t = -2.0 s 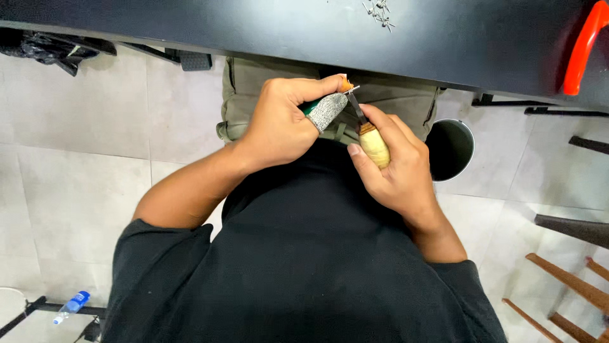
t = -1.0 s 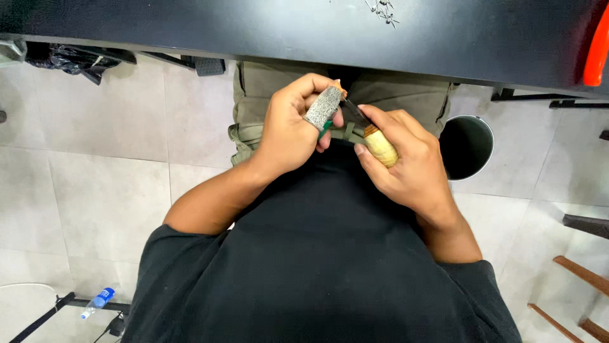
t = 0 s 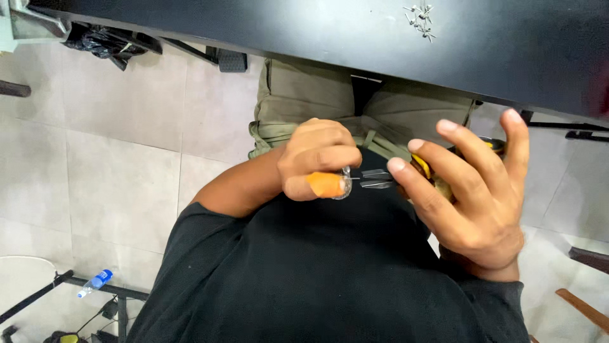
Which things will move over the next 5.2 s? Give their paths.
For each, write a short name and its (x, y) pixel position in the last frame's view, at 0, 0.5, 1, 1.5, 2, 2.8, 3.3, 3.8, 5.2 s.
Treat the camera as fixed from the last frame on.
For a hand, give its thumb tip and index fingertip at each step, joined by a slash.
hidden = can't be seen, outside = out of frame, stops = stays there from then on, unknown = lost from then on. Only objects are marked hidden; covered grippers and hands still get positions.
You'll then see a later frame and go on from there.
pliers with yellow padded handle: (415, 171) (409, 177) (472, 144) (443, 24) outside (527, 78) (494, 98) (432, 112) (404, 132)
green-handled metal tool: (346, 171) (346, 176) (336, 155) outside (279, 7) hidden hidden (360, 97) hidden
small metal pin: hidden hidden hidden hidden hidden hidden (429, 101) (398, 79) (400, 74)
left hand: (343, 173)/(331, 180) (331, 182)/(341, 179) (325, 160)/(335, 141) outside outside (395, 93)/(420, 89) (385, 102)/(422, 96) (388, 94)/(404, 75) (381, 75)/(381, 76)
right hand: (408, 165)/(395, 163) (393, 171)/(383, 168) (454, 122)/(462, 111) (437, 40)/(445, 18) (442, 5)/outside (460, 76)/(499, 51) (433, 96)/(464, 82) (405, 127)/(445, 73) (388, 140)/(403, 105)

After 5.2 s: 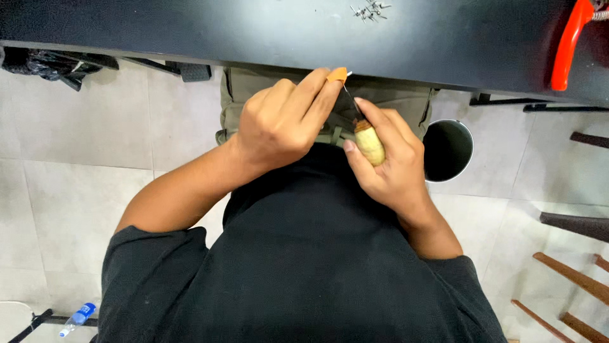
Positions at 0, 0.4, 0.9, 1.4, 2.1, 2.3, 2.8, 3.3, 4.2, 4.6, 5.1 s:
pliers with yellow padded handle: (364, 130) (360, 128) (363, 129) (365, 129) (369, 128) (368, 130) (363, 135) (357, 138) (386, 171) (383, 170) (489, 47)
green-handled metal tool: hidden hidden hidden (302, 99) (308, 105) (313, 110) (307, 115) (302, 120) (316, 179) (314, 173) (237, 61)
small metal pin: (348, 74) (344, 76) (341, 82) (343, 77) (342, 80) (344, 86) (332, 96) (330, 123) (326, 186) (326, 181) hidden
left hand: (331, 77)/(331, 78) (296, 95)/(332, 75) (331, 91)/(341, 82) (327, 98)/(343, 77) (325, 93)/(337, 80) (322, 97)/(337, 91) (333, 106)/(328, 84) (329, 108)/(323, 94) (312, 187)/(314, 185) (311, 181)/(311, 180) (257, 55)/(231, 26)
right hand: (349, 138)/(358, 103) (345, 135)/(355, 99) (349, 137)/(355, 100) (349, 140)/(355, 101) (353, 142)/(357, 100) (352, 143)/(356, 101) (350, 145)/(352, 109) (357, 139)/(353, 106) (384, 159)/(363, 166) (371, 163)/(356, 164) (433, 60)/(478, 4)

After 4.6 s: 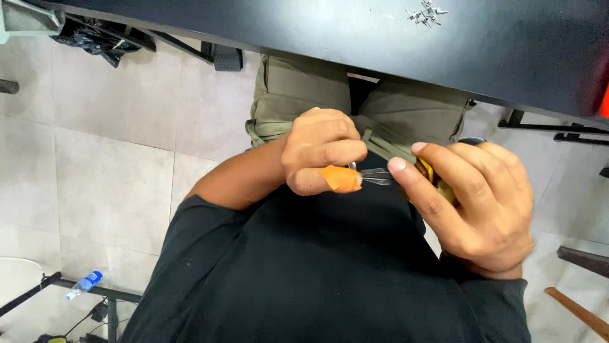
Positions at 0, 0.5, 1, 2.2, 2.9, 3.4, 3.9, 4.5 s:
pliers with yellow padded handle: (422, 171) (550, 61) outside (477, 109) (410, 128) (404, 130) stops
green-handled metal tool: (352, 166) (289, 49) outside (380, 118) (350, 96) (351, 99) hidden hidden
small metal pin: hidden hidden hidden (417, 111) (395, 75) (394, 81) (397, 72) (398, 73)
left hand: (349, 173)/(347, 172) (308, 46)/(290, 14) outside (391, 113)/(418, 101) (383, 96)/(396, 79) (385, 95)/(394, 78) (367, 79)/(390, 69) (352, 93)/(388, 72)
right hand: (410, 164)/(396, 163) (486, 69)/(546, 16) (456, 16)/outside (421, 108)/(450, 92) (387, 136)/(411, 94) (384, 136)/(399, 99) (389, 134)/(404, 97) (389, 133)/(405, 97)

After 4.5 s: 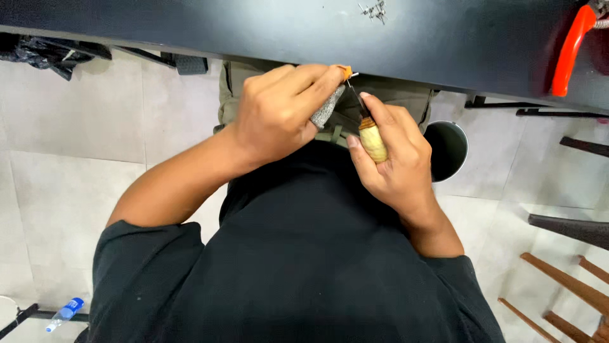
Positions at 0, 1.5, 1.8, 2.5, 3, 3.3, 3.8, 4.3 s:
pliers with yellow padded handle: (368, 130) (370, 133) (367, 135) (370, 137) (381, 163) (378, 170) (380, 166) (375, 165)
small metal pin: (354, 75) (349, 86) (338, 94) (331, 140) (324, 180) (323, 184) (323, 180) (324, 174)
left hand: (311, 98)/(344, 75) (312, 99)/(339, 91) (339, 105)/(336, 93) (323, 120)/(322, 105) (313, 181)/(314, 170) (315, 182)/(309, 183) (313, 177)/(310, 182) (314, 177)/(308, 177)
right hand: (354, 135)/(365, 98) (356, 141)/(360, 102) (355, 144)/(356, 106) (372, 133)/(366, 107) (374, 152)/(356, 157) (365, 160)/(352, 163) (368, 164)/(357, 159) (365, 164)/(356, 155)

